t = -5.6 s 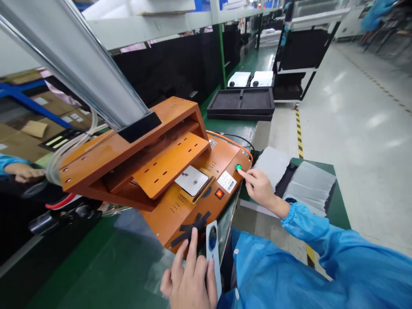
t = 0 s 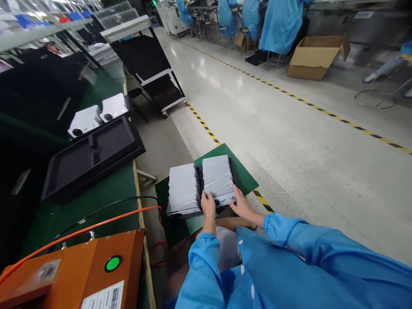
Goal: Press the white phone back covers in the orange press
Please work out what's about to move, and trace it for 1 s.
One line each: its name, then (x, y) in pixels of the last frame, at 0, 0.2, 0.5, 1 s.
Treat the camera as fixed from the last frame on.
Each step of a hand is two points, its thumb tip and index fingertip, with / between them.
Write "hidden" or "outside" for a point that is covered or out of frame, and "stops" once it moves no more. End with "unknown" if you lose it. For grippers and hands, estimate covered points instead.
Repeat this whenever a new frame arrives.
left hand: (212, 191)/(207, 189) (213, 193)/(208, 189) (208, 184)/(204, 183) (189, 186)/(183, 183)

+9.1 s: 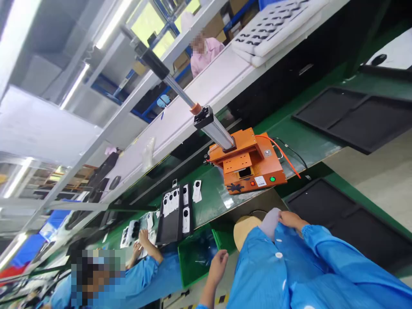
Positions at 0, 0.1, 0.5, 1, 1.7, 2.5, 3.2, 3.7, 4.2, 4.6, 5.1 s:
white phone back cover: (174, 183) (174, 183) (174, 183) (174, 183) (174, 183) (174, 183) (174, 183) (181, 178) (182, 171) (206, 204) (214, 204)
small clear film strip: hidden hidden hidden hidden hidden (212, 185) (217, 202) (217, 202) (217, 202) (215, 197) (213, 192)
left hand: (229, 254)/(227, 252) (222, 247)/(220, 245) (214, 207)/(212, 205) (211, 204)/(211, 198) (213, 183)/(213, 180) (214, 185)/(215, 185) (213, 184)/(212, 176) (183, 177)/(180, 177) (183, 167)/(181, 166) (205, 202)/(208, 200) (221, 215)/(215, 208)

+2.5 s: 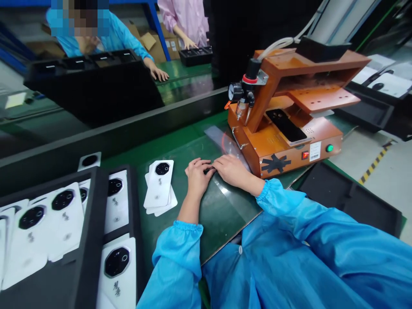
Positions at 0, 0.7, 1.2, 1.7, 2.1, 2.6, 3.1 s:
white phone back cover: (89, 162) (89, 162) (110, 152) (129, 124) (226, 206) (230, 206) (227, 202)
small clear film strip: (210, 169) (241, 198) (242, 198) (243, 198) (234, 189) (225, 179) (217, 195)
left hand: (214, 169)/(215, 168) (217, 165)/(210, 150) (114, 153)/(104, 153) (127, 120)/(119, 118) (209, 204)/(213, 199) (245, 228)/(232, 215) (246, 226)/(231, 212)
right hand: (216, 168)/(214, 167) (252, 198)/(250, 198) unknown

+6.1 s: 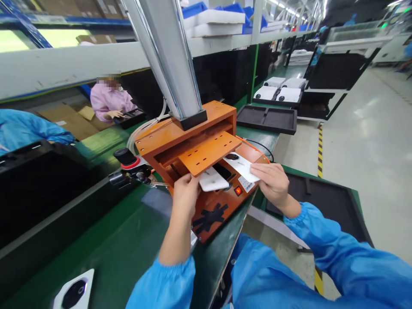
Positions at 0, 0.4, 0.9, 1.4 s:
white phone back cover: (211, 179) (240, 268) (239, 255) (233, 236)
white phone back cover: (243, 166) (214, 176) stops
left hand: (200, 175)/(201, 185) (224, 273)/(230, 286) (228, 265)/(232, 269) (224, 244)/(221, 252)
right hand: (257, 177)/(248, 174) (220, 174)/(213, 176) (227, 184)/(215, 179) (269, 183)/(258, 173)

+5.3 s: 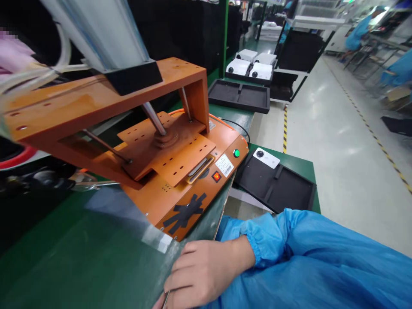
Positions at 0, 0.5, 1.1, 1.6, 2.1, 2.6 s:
right hand: outside/(172, 300) outside outside outside (120, 280)/(131, 279) outside

